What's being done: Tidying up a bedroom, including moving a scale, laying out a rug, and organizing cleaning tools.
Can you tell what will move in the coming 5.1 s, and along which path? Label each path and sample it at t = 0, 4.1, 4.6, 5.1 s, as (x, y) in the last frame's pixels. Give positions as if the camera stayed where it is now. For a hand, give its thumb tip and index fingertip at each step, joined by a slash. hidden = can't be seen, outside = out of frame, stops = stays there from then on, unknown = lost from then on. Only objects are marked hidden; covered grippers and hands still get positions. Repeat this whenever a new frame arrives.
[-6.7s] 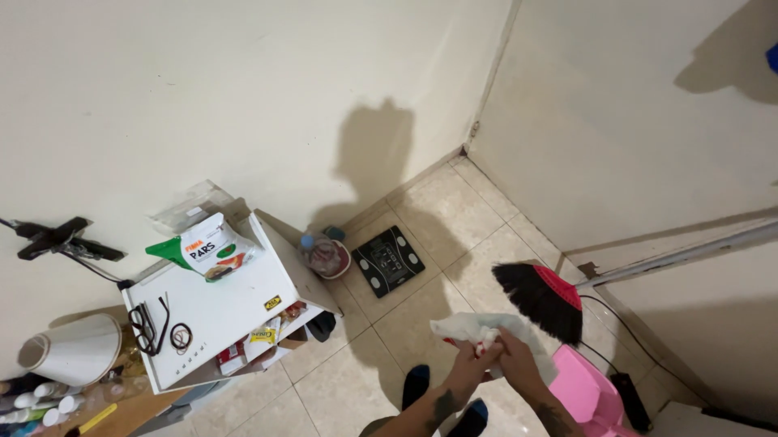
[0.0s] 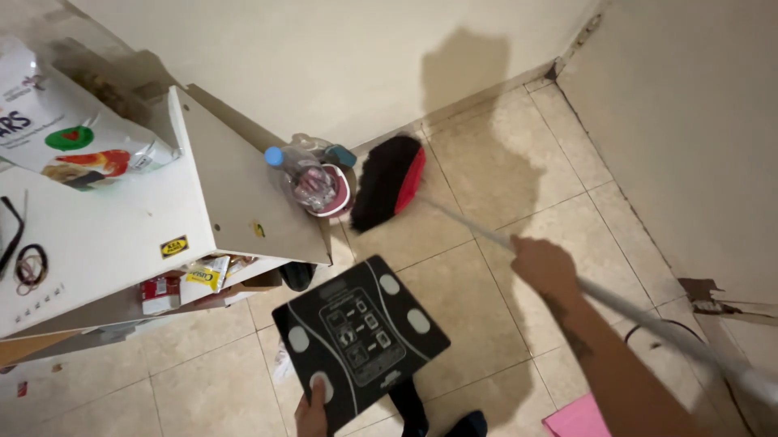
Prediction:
red and black broom with grey handle: (468, 225) hidden hidden (567, 297)
black bathroom scale: (360, 340) (404, 193) (408, 205) (408, 205)
left hand: (317, 376)/(321, 374) (379, 225)/(370, 230) (392, 298)/(382, 295) (364, 357)/(363, 345)

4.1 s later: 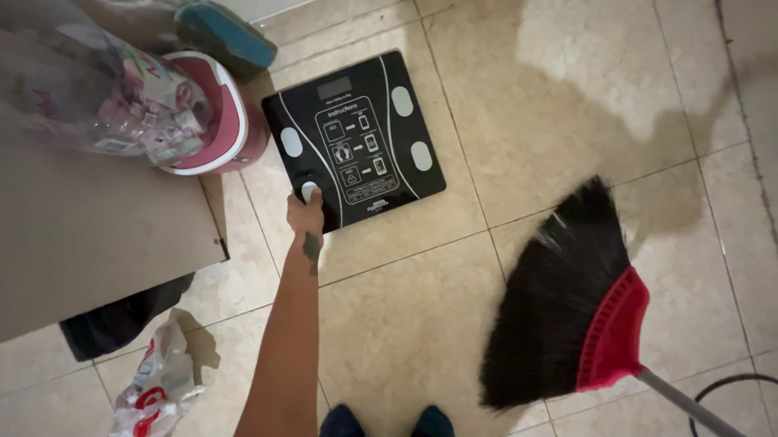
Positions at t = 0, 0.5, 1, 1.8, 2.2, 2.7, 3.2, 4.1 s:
black bathroom scale: (355, 141) (358, 170) stops
left hand: (315, 187)/(301, 192) (323, 327)/(310, 314) outside outside outside outside outside outside

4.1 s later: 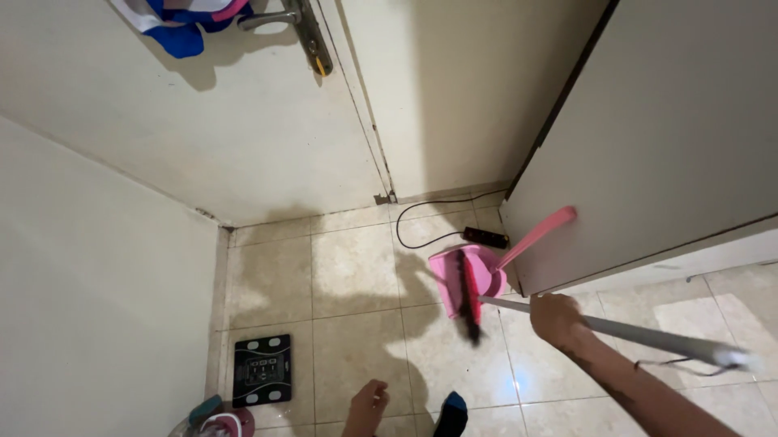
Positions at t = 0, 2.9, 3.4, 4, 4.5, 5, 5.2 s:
left hand: (388, 391)/(386, 383) outside outside outside unknown

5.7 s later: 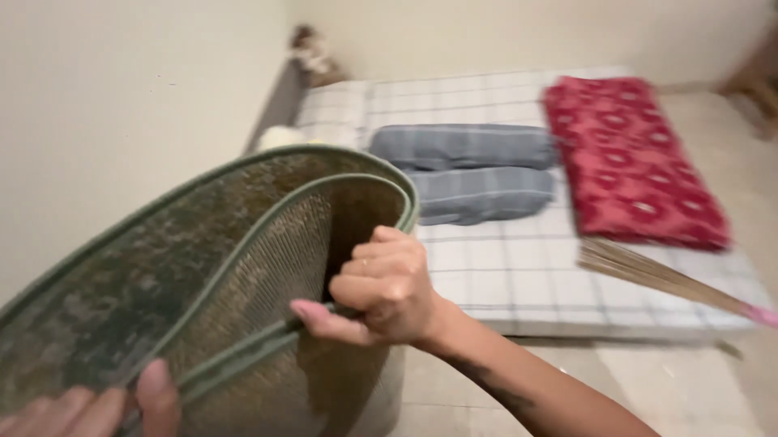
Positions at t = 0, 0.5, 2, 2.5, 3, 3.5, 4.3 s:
green and beige mottled rug: (249, 303) (565, 266) outside outside outside outside outside
left hand: (121, 357)/(88, 399) outside/(745, 318) outside outside outside outside outside
right hand: (300, 302)/(372, 310) outside unknown

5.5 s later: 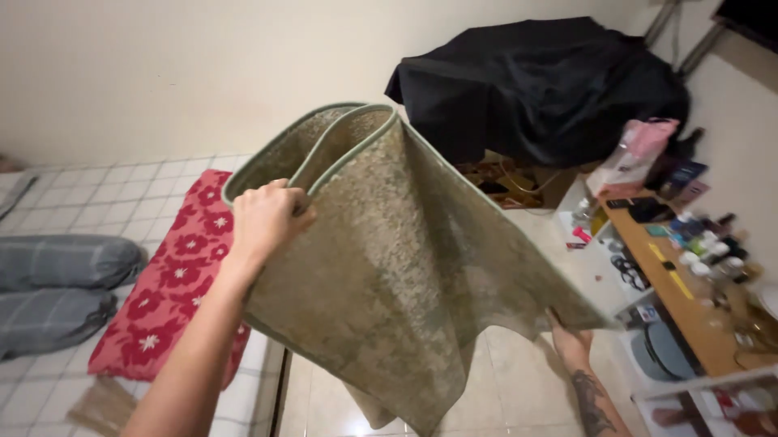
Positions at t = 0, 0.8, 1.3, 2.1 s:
green and beige mottled rug: (395, 261) (476, 259) (473, 314) (408, 317)
left hand: (311, 211)/(297, 210) (336, 288)/(312, 304) (316, 428)/outside (318, 393)/(311, 404)
right hand: (548, 310)/(560, 305) (585, 160)/(597, 177) (636, 111)/(629, 84) (450, 211)/(449, 207)

